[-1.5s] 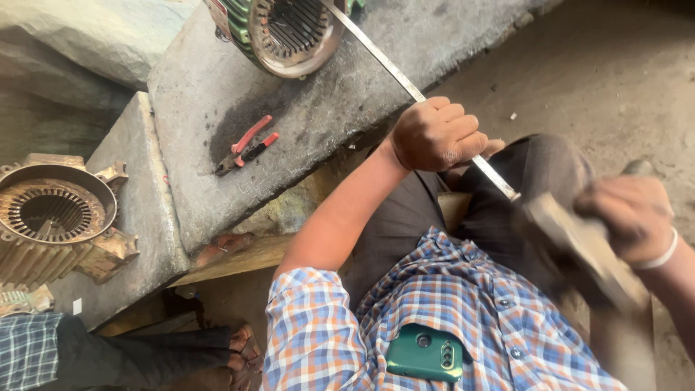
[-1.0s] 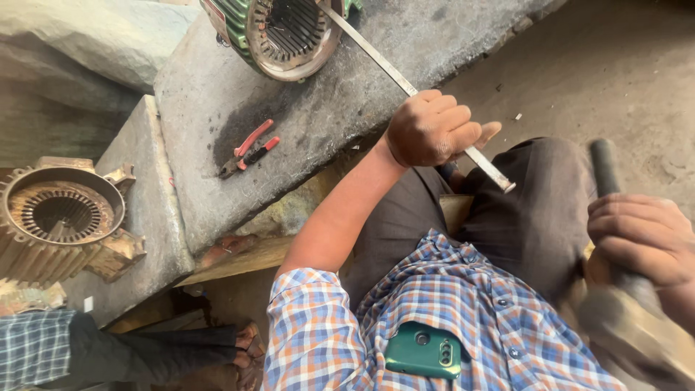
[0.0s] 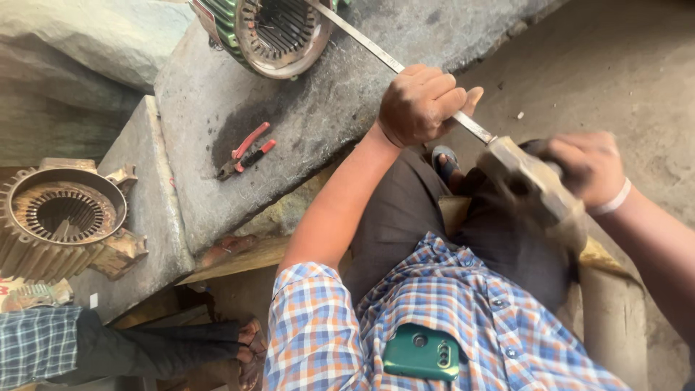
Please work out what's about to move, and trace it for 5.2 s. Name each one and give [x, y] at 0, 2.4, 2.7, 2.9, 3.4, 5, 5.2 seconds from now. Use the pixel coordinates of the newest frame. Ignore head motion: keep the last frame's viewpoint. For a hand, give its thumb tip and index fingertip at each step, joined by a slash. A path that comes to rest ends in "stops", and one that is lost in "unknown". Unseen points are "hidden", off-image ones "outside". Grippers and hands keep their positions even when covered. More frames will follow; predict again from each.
green ribbed motor housing: [271, 27] [282, 3] [261, 17] [274, 63] [290, 35] outside outside
long flat metal rod: [397, 68] [547, 59] [497, 34] [498, 100] [392, 54] [423, 160] [430, 135]
metal-handled sledge hammer: [534, 187] outside stops
left hand: [483, 95]/[445, 111] outside [208, 29]/[245, 20] [223, 87]/[248, 72] [204, 24]/[226, 20] outside outside

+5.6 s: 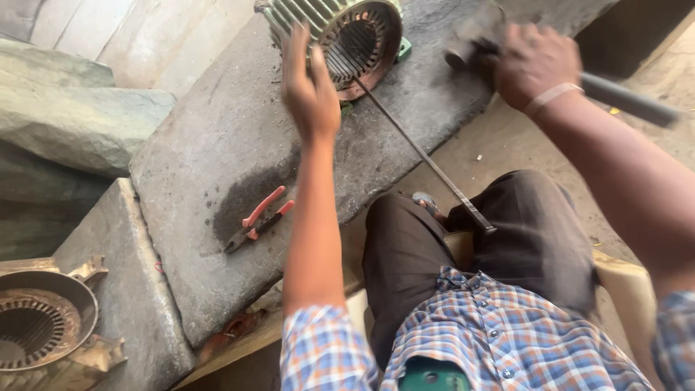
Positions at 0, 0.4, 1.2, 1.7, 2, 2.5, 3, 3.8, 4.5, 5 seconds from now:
long flat metal rod: [424, 155] [413, 151] [394, 150] [387, 148] [407, 187] [378, 157] [352, 181] [364, 179] stops
metal-handled sledge hammer: [510, 60] [622, 193] [567, 287] [506, 243] [523, 220] [531, 197] [543, 203] [557, 178] [564, 150] [549, 154]
left hand: [314, 50]/[305, 25] [386, 149]/[413, 144] [377, 134]/[401, 145] [373, 137]/[395, 147] [380, 144]/[397, 151] [369, 157]/[392, 168] [338, 190]/[355, 206] [338, 167]/[328, 165] [216, 205]/[218, 204] [180, 236]/[208, 230]
right hand: [488, 56]/[514, 43] [556, 183]/[568, 175] [514, 236]/[530, 236] [501, 239]/[497, 224] [507, 208]/[516, 204] [525, 194]/[535, 187] [533, 200]/[539, 190] [548, 184]/[560, 171] [544, 178]/[554, 176] [535, 170]/[534, 163]

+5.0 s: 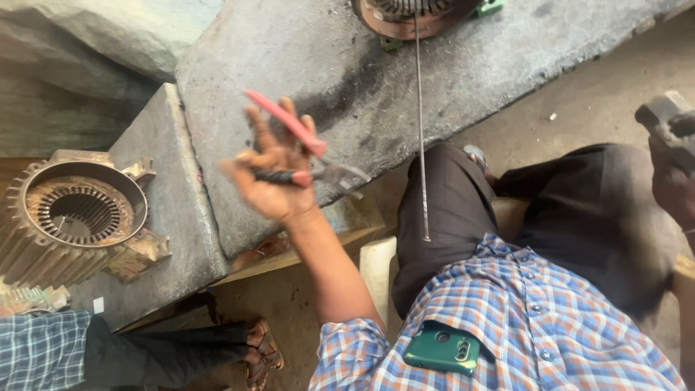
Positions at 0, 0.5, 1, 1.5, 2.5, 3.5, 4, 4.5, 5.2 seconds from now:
long flat metal rod: [421, 128] [424, 131] [422, 134] [423, 137] [422, 128] [430, 123] [435, 148] [474, 149] [456, 146]
metal-handled sledge hammer: [673, 126] [671, 128] [659, 132] [646, 124] [445, 193] [470, 167] [456, 174] [492, 174] [481, 178]
red-handled pliers: [304, 161] [410, 198] [428, 213] [409, 226] [452, 267] [413, 339] [281, 326] [318, 148] [318, 152]
left hand: [217, 161]/[245, 161] [321, 181]/[406, 226] [343, 213]/[422, 256] [382, 246]/[439, 230] [470, 294]/[481, 255] [404, 360]/[455, 338] [252, 332]/[262, 335] [385, 182]/[382, 148] [475, 257]/[495, 259]
right hand: [644, 144]/[645, 134] [635, 144]/[638, 133] [621, 147]/[633, 137] [617, 143]/[623, 135] [485, 204]/[454, 172] [447, 192]/[445, 160] [436, 201]/[433, 164] [472, 200]/[470, 169] [464, 206]/[461, 171]

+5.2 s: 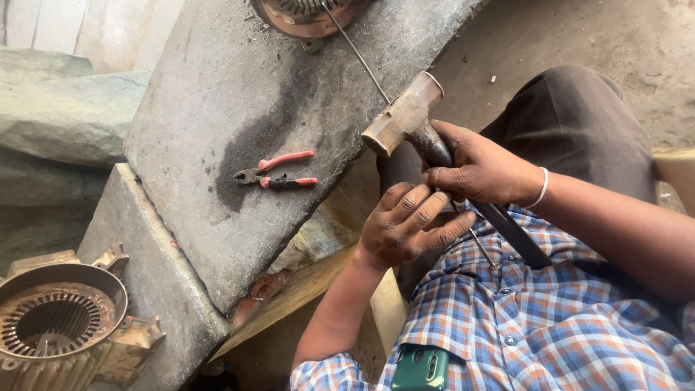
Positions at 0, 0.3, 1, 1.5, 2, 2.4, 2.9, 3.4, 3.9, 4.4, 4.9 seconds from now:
long flat metal rod: [407, 133] [410, 134] [385, 140] [384, 122] [375, 120] [377, 125] [384, 124] [380, 124] [382, 123] [379, 114] [371, 105]
metal-handled sledge hammer: [432, 146] [435, 147] [496, 136] [513, 292] [512, 320] [518, 306] [504, 302] [501, 293] [484, 243] [488, 252] [472, 213]
left hand: [455, 222]/[473, 216] [456, 221]/[473, 215] [456, 200]/[434, 188] [423, 142]/[422, 151] [400, 142]/[405, 152] [403, 155]/[409, 159] [415, 153]/[415, 159] [412, 143]/[412, 152] [412, 134]/[413, 141] [411, 126]/[411, 135] [400, 113]/[405, 126]
right hand: [426, 177]/[413, 147] [427, 178]/[416, 147] [505, 185]/[502, 160] [524, 300]/[506, 271] [496, 288]/[482, 272] [508, 291]/[493, 272] [508, 286]/[493, 273] [492, 261]/[481, 251] [486, 259]/[476, 243] [477, 242]/[476, 231] [473, 225]/[474, 216]

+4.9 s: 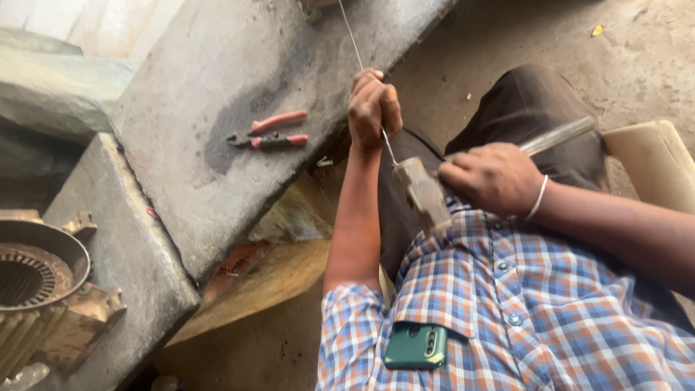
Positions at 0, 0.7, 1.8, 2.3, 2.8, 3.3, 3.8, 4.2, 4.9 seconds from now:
long flat metal rod: [365, 76] [363, 81] [366, 72] [365, 64] [357, 47] [388, 112] [375, 98] stops
metal-handled sledge hammer: [451, 182] [473, 214] [455, 195] [448, 188] [444, 167] [486, 176] [499, 171] stops
left hand: [391, 83]/[394, 100] [383, 98]/[388, 111] [386, 88]/[391, 99] [383, 76]/[389, 90] [375, 56]/[381, 60] [417, 139]/[413, 154] [400, 126]/[406, 136] [398, 126]/[407, 133] [392, 131]/[403, 134]
right hand: [451, 194]/[453, 185] [466, 212]/[460, 198] [446, 189]/[441, 181] [441, 182]/[436, 170] [432, 161]/[431, 150] [485, 181]/[479, 164] [496, 170]/[493, 158] [498, 169]/[497, 159] [503, 173]/[495, 158]

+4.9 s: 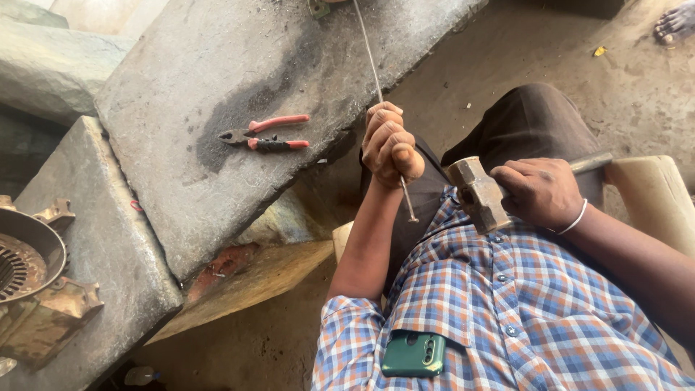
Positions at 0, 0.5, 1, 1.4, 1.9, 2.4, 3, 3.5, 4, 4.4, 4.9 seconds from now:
long flat metal rod: [383, 106] [381, 98] [437, 77] [422, 75] [413, 74] [422, 66] [412, 61] [407, 61] [402, 60] [393, 48] [422, 79]
metal-handled sledge hammer: [500, 189] [500, 187] [567, 166] [574, 181] [545, 180] [536, 192] [532, 199] [508, 172] [510, 175] [487, 150] [528, 145]
left hand: [400, 146]/[408, 147] [397, 133]/[405, 137] [489, 90]/[475, 100] [484, 104]/[453, 120] [466, 97]/[436, 119] [475, 77]/[445, 105] [462, 75]/[435, 100] [456, 75]/[432, 100] [445, 66]/[421, 91] [439, 59]/[416, 82] [474, 99]/[447, 118]
right hand: [502, 191]/[495, 176] [504, 189]/[497, 176] [567, 158]/[564, 155] [561, 175]/[567, 166] [534, 179]/[537, 166] [514, 182]/[527, 174] [499, 178]/[515, 175] [496, 175]/[511, 170] [486, 162]/[496, 159] [479, 151]/[486, 145] [515, 137]/[522, 132]

